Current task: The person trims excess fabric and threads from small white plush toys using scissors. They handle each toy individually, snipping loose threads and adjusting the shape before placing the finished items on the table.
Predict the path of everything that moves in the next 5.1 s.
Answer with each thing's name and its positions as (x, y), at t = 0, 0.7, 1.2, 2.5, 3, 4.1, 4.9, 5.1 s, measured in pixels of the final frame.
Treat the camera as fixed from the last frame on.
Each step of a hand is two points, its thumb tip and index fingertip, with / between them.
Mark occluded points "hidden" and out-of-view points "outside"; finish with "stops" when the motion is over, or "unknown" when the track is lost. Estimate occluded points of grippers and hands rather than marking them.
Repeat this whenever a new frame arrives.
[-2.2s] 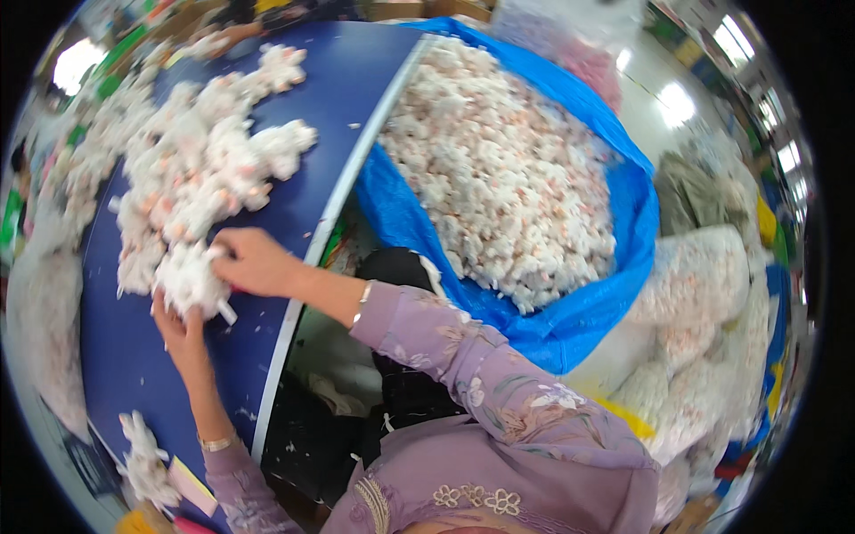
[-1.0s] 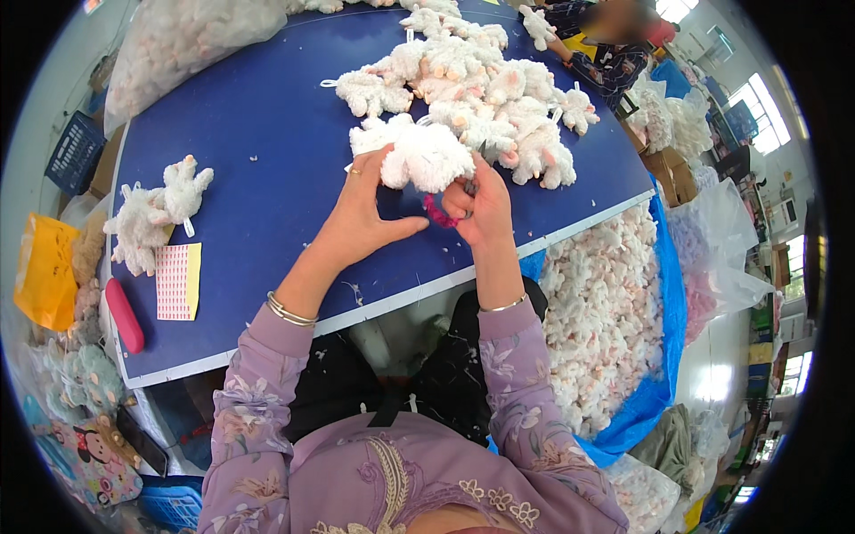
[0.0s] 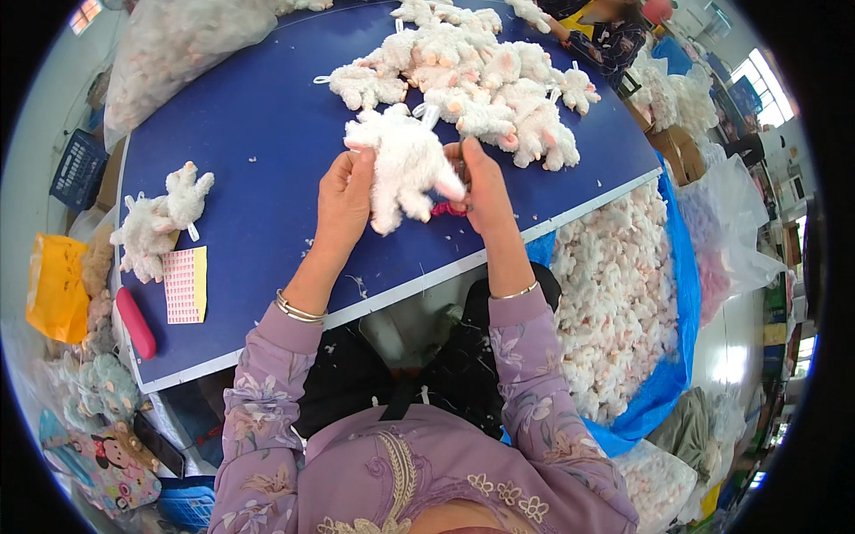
thread snips with pink cord: (460, 170) hidden hidden (441, 162) (431, 179) (555, 148) (458, 138) (436, 160)
small white plush toy: (405, 171) (442, 152) (679, 261) hidden hidden hidden hidden hidden
small white plush toy: (378, 124) (378, 124) (388, 133) (372, 159) (393, 165) (705, 301) hidden hidden
small white plush toy: (545, 136) (545, 136) (545, 136) (545, 136) (545, 136) (532, 127) (364, 149) (348, 141)
left hand: (370, 150)/(384, 168) (349, 143)/(374, 159) (369, 159)/(365, 140) (340, 137)/(350, 135) (378, 154)/(382, 152) (364, 151)/(378, 166) (375, 158)/(385, 158) (360, 148)/(370, 146)
right hand: (466, 139)/(446, 161) (487, 144)/(472, 153) (392, 161)/(405, 130) (407, 174)/(411, 171) (407, 176)/(412, 166) (542, 152)/(559, 129) (437, 138)/(427, 149) (405, 168)/(407, 168)

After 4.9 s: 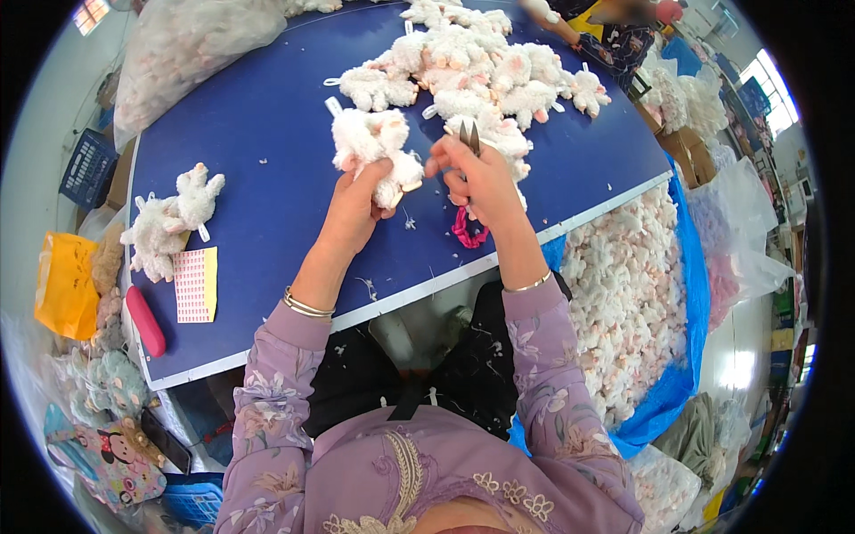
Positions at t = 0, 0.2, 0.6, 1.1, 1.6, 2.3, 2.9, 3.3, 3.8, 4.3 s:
thread snips with pink cord: (469, 142) (447, 163) (444, 161) (435, 180) (447, 178) (470, 150) (477, 141) (486, 142) (423, 196) (467, 165)
small white plush toy: (375, 152) (360, 144) (363, 147) (371, 152) (382, 151) (410, 181) (415, 191) (405, 184) (385, 177) (389, 173)
left hand: (386, 161)/(396, 161) (371, 151)/(381, 149) (378, 154)/(387, 146) (384, 161)/(402, 166) (402, 166)/(402, 158) (389, 159)/(389, 143) (375, 148)/(404, 151) (396, 161)/(404, 156) (378, 152)/(384, 150) (372, 147)/(379, 144)
right hand: (448, 141)/(438, 153) (416, 171)/(418, 171) (406, 169)/(414, 160) (405, 178)/(407, 154) (423, 175)/(431, 162) (441, 157)/(442, 160) (446, 144)/(440, 143) (454, 135)/(458, 134) (398, 195)/(403, 184) (429, 176)/(435, 174)

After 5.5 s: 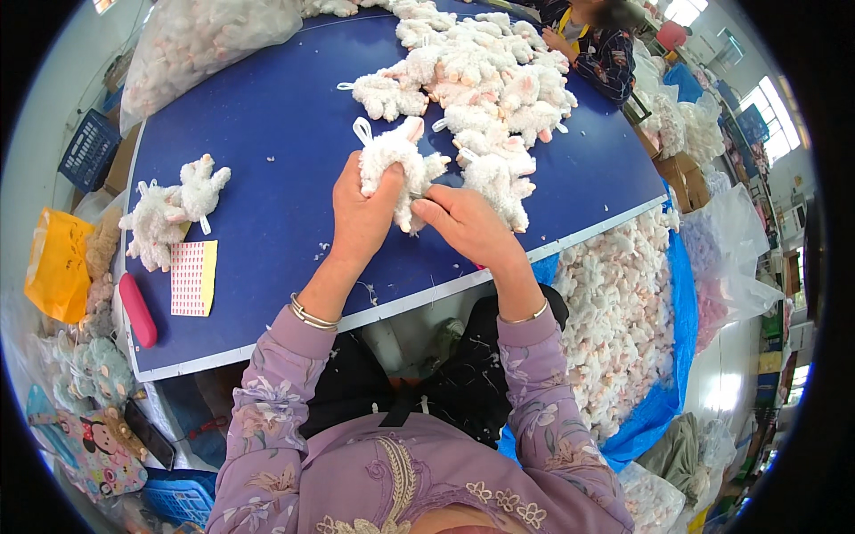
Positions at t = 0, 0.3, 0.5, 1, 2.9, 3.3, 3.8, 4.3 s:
thread snips with pink cord: (422, 199) (421, 200) (420, 199) (464, 202) (457, 193) (466, 199) (675, 281) hidden
small white plush toy: (402, 170) (403, 171) (403, 171) (379, 160) (396, 161) (399, 171) (743, 243) hidden
small white plush toy: (500, 188) (500, 188) (500, 188) (500, 188) (500, 188) (500, 188) (500, 188) (540, 158)
left hand: (395, 164)/(391, 162) (398, 168)/(393, 165) (399, 168)/(393, 167) (349, 145)/(362, 134) (363, 148)/(380, 139) (375, 152)/(389, 144) (393, 163)/(397, 177) (370, 136)/(368, 138)
right hand: (419, 205)/(430, 215) (418, 205)/(431, 216) (416, 205)/(430, 215) (429, 205)/(440, 193) (427, 184)/(443, 161) (436, 196)/(435, 194) (699, 263)/(686, 230) (555, 195)/(558, 186)

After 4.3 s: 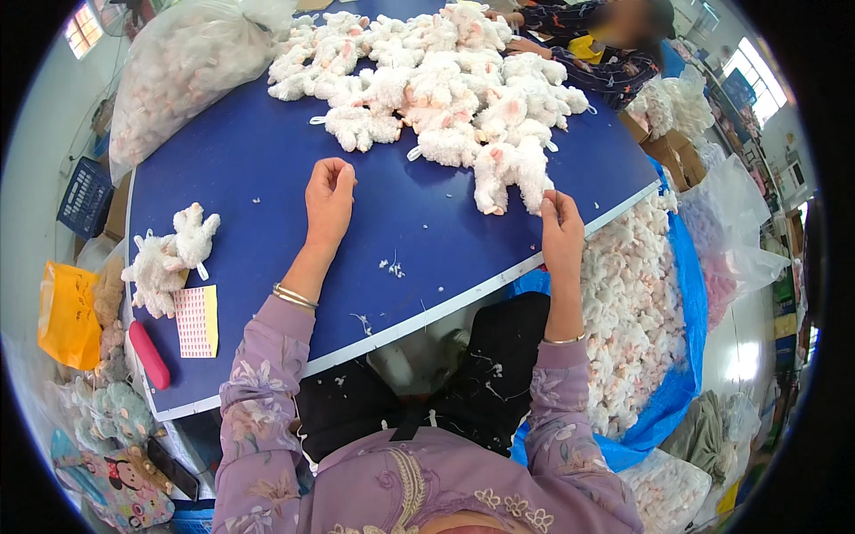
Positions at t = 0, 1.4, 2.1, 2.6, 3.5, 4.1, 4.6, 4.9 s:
thread snips with pink cord: hidden (498, 177) (505, 177) (510, 177) (469, 181) (456, 190) (420, 220) (476, 194)
small white plush toy: (512, 175) (454, 190) (472, 174) (472, 183) (428, 201) (402, 203) (378, 203) (388, 206)
small white plush toy: (361, 127) (399, 215) (369, 263) (344, 285) (409, 284) stops
left hand: (349, 166)/(348, 168) (378, 208)/(362, 170) (343, 280)/(337, 265) (312, 270)/(316, 245) (368, 198)/(366, 194) (403, 232)/(379, 170) (379, 215)/(380, 179) (374, 218)/(383, 186)
right hand: (541, 201)/(544, 190) (477, 183)/(467, 169) (491, 172)/(484, 166) (489, 179)/(482, 171) (445, 188)/(448, 195) (434, 199)/(423, 210) (396, 214)/(397, 196) (440, 187)/(442, 191)

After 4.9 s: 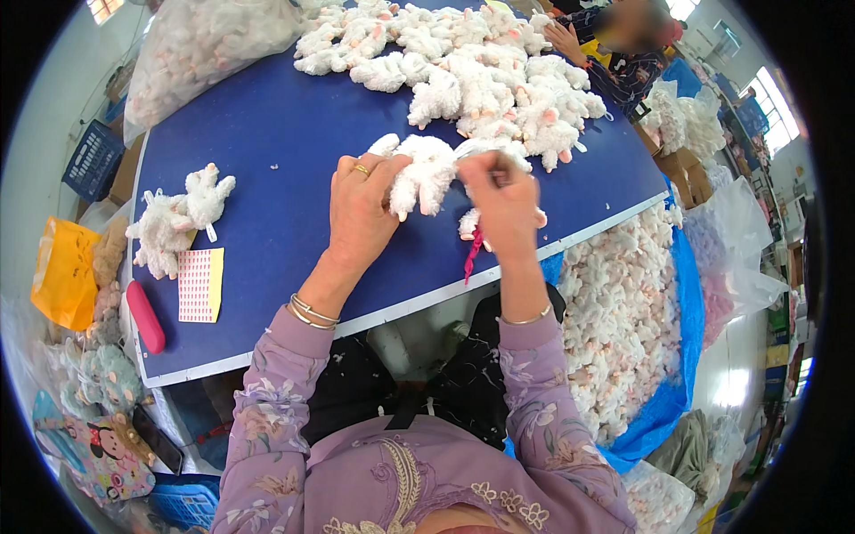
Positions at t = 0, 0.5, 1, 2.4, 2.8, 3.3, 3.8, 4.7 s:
thread snips with pink cord: (498, 176) (471, 194) (447, 206) (493, 154) (466, 144) (482, 139) (470, 166) (457, 188)
small white plush toy: (421, 171) (419, 170) hidden (421, 173) (433, 191) (434, 183) (423, 172) (425, 175)
right hand: (464, 166)/(465, 171) (447, 184)/(449, 185) (443, 212)/(455, 225) (468, 153)/(465, 153) (436, 156)/(438, 161) (448, 145)/(458, 139) (445, 165)/(450, 164) (448, 196)/(462, 203)

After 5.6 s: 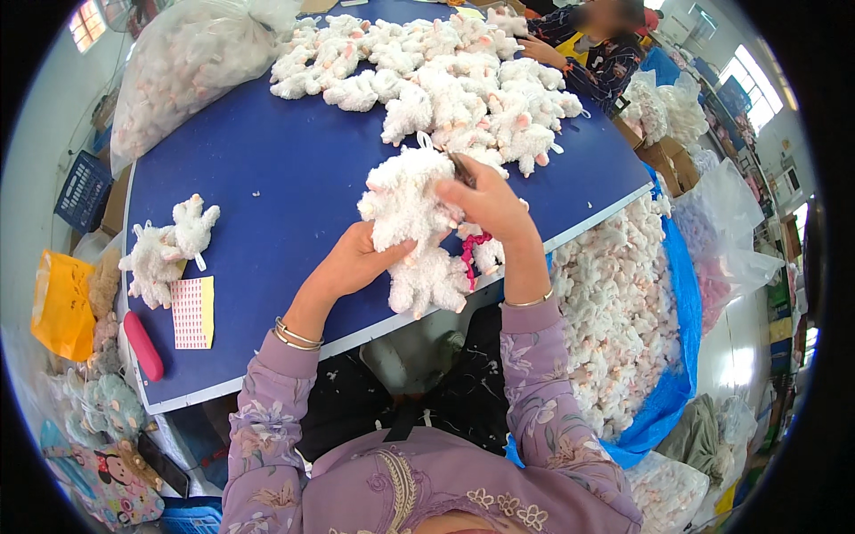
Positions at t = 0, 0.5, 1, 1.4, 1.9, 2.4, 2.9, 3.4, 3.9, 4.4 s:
thread snips with pink cord: (461, 171) (584, 173) (430, 188) (400, 241) (386, 211) (393, 210) (437, 192) (439, 189) (415, 189) hidden
small white plush toy: (409, 200) (764, 154) hidden hidden hidden hidden hidden hidden hidden hidden
small white plush toy: (429, 279) (429, 279) (376, 211) (341, 237) (353, 244) (352, 229) (394, 194) (361, 200) (344, 191) (583, 109)
left hand: (412, 244)/(418, 233) (365, 193)/(384, 186) (310, 181)/(334, 161) (355, 203)/(346, 175) (270, 181)/(308, 168) (312, 181)/(322, 174) (340, 188)/(354, 178) (348, 184)/(353, 175) (327, 179)/(337, 168) (314, 178)/(324, 183)
right hand: (436, 183)/(437, 176) (621, 146)/(560, 107) (412, 211)/(408, 189) (379, 257)/(370, 241) (367, 223)/(364, 209) (365, 229)/(364, 220) (414, 204)/(418, 189) (406, 197)/(404, 196) (395, 198)/(387, 212) (599, 166)/(557, 131)

